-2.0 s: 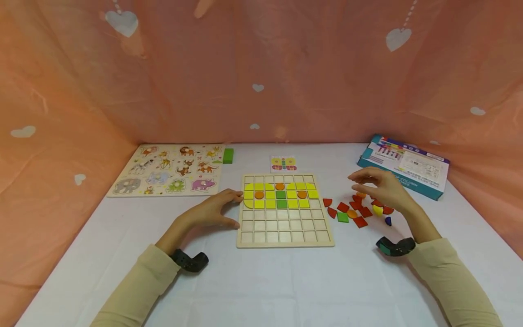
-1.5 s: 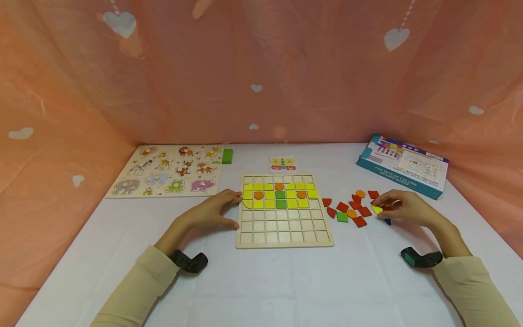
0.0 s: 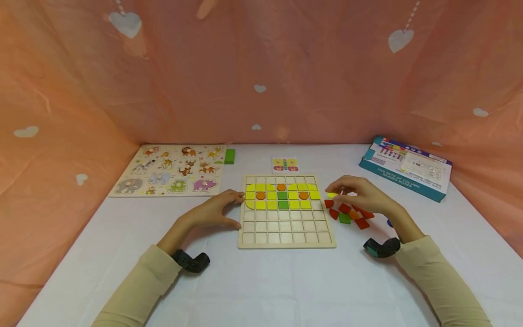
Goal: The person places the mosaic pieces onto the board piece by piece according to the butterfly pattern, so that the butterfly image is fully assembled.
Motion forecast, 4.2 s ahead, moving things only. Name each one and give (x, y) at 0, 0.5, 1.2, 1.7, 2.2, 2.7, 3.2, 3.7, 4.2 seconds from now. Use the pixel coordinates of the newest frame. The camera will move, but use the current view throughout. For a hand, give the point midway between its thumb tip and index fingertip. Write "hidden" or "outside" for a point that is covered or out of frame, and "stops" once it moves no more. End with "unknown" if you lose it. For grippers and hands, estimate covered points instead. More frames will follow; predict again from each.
yellow quarter-circle tile: (332, 195) (316, 205) stops
right hand: (328, 197) (311, 206) (312, 204) (311, 205) (311, 205) (312, 204) (311, 204) (311, 204) (335, 183)

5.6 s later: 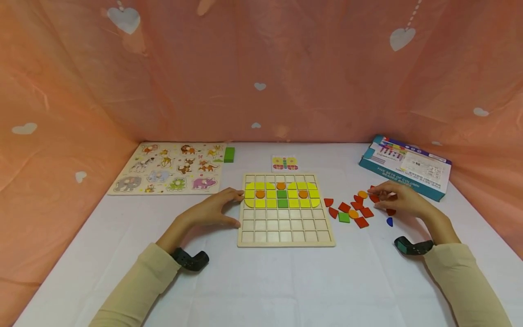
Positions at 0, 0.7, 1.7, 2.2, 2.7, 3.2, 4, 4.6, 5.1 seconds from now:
red quarter-circle tile: (374, 198) (375, 202) (278, 188) (254, 210) (247, 214) stops
right hand: (370, 199) (371, 202) (275, 190) (249, 212) (243, 216) (244, 216) (297, 185) (343, 202) (339, 205)

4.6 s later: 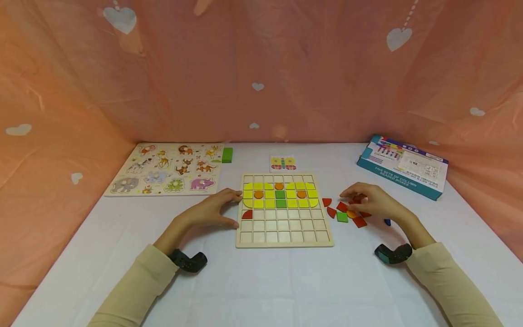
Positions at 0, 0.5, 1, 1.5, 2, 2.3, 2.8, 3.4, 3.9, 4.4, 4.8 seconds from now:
red square tile: (342, 207) (342, 206) (343, 200) (310, 191) (260, 209) (258, 213) stops
right hand: (341, 202) (337, 205) (337, 202) (305, 193) (254, 212) (253, 214) (252, 215) (253, 213) (313, 190) (371, 183) (369, 189)

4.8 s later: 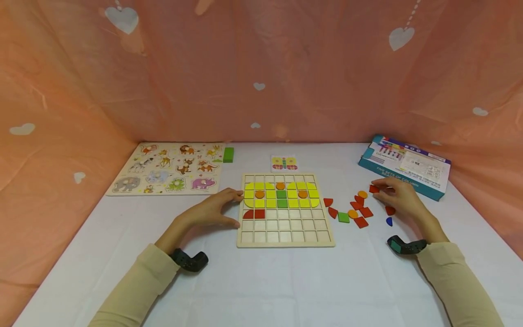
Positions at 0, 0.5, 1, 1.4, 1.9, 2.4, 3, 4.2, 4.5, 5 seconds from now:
red square tile: (373, 189) (372, 185) (311, 184) (275, 207) (272, 213) stops
right hand: (370, 189) (367, 185) (307, 186) (270, 209) (266, 214) (266, 215) (265, 215) (340, 212) (339, 217) (337, 211)

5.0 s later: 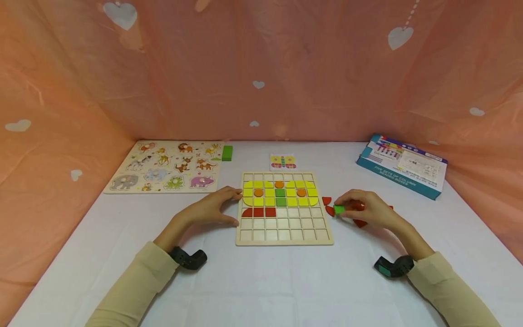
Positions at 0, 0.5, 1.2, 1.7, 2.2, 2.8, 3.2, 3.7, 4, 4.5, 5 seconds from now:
green square tile: (339, 210) (297, 195) (282, 211) stops
red square tile: (364, 211) (364, 211) (364, 211) (364, 211) (364, 211) (364, 211) (364, 211) (364, 210) (365, 207) (327, 190) (298, 206)
right hand: (335, 210) (292, 197) (275, 212) (275, 212) (278, 206) (349, 177) (363, 201) (360, 210) (361, 207) (323, 193) (292, 207)

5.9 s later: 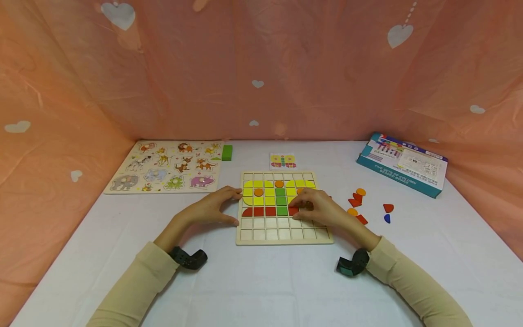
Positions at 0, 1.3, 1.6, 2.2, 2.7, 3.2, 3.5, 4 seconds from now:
red square tile: (362, 219) (362, 219) (362, 219) (359, 220) (357, 218) (314, 208) (307, 211) (304, 211)
right hand: (288, 213) (381, 193) (369, 195) (353, 218) (353, 218) (310, 209) (302, 212) (299, 212)

